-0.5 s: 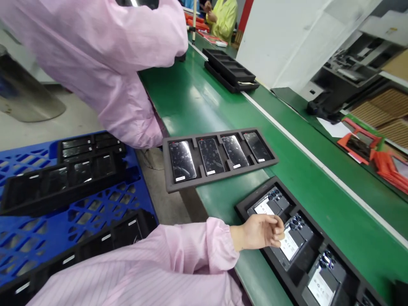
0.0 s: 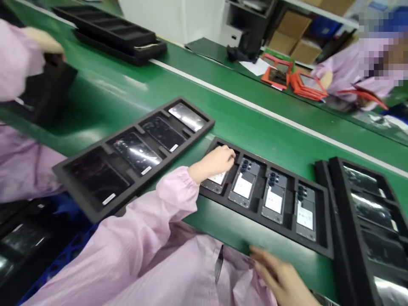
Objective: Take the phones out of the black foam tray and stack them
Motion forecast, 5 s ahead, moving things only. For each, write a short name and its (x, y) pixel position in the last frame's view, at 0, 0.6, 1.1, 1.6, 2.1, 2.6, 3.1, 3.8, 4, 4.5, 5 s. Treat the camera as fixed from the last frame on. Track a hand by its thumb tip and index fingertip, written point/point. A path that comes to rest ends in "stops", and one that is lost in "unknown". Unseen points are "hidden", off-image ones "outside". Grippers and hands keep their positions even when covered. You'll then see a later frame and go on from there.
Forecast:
dark smartphone with white label: (217, 177) (217, 177) (219, 186) (266, 183) (257, 187) (250, 185) (246, 190) (245, 189) (246, 188) (245, 195) (252, 191)
dark smartphone with white label: (244, 182) (244, 182) (244, 182) (252, 195) (257, 188) (251, 192) (248, 196) (247, 196) (248, 194) (250, 199) (258, 187)
dark smartphone with white label: (275, 196) (275, 196) (275, 196) (275, 196) (275, 196) (275, 196) (276, 200) (250, 200) (251, 198) (252, 205) (257, 196)
dark smartphone with white label: (305, 212) (305, 212) (305, 212) (305, 212) (305, 212) (305, 212) (305, 212) (305, 212) (300, 211) (303, 202) (284, 200)
left hand: (238, 161)/(236, 160) (237, 155)/(233, 152) (237, 158)/(232, 156) (266, 125)/(250, 145) (258, 152)/(261, 162) (263, 154)/(266, 169) (256, 160)/(262, 162) (262, 155)/(266, 169) (264, 158)/(268, 173) (264, 172)/(271, 177) (267, 172)/(274, 171)
right hand: (256, 247)/(247, 237) (251, 189)/(254, 179) (247, 197)/(254, 184) (254, 202)/(252, 192) (257, 202)/(258, 185) (283, 199)/(287, 197) (273, 200)/(268, 208) (300, 197)/(314, 200) (309, 198)/(319, 202) (303, 201)/(314, 223) (285, 198)/(281, 206)

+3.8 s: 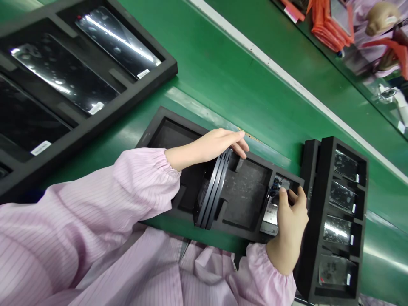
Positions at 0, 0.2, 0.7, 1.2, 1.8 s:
dark smartphone with white label: (205, 190) (206, 189) (202, 201) (205, 201) (204, 205)
dark smartphone with white label: (214, 190) (214, 190) (215, 197) (232, 180) (235, 180)
dark smartphone with white label: (219, 191) (220, 191) (218, 202) (226, 194) (230, 192)
dark smartphone with white label: (273, 207) (276, 208) (286, 195) (264, 188) (234, 195)
left hand: (245, 131)/(247, 152) (247, 137)/(249, 158) (243, 157)/(252, 164) (247, 158)/(257, 156) (249, 161)/(254, 166)
right hand: (280, 188)/(293, 186) (291, 192)/(299, 190) (284, 202)/(289, 229) (262, 193)/(255, 200) (234, 192)/(239, 167)

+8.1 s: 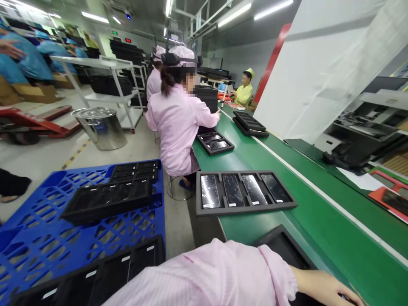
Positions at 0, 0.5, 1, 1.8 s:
dark smartphone with white label: hidden outside outside (276, 278)
left hand: outside outside/(331, 285) outside/(304, 268) (286, 268)/(274, 245)
right hand: (281, 241)/(288, 228) outside outside outside

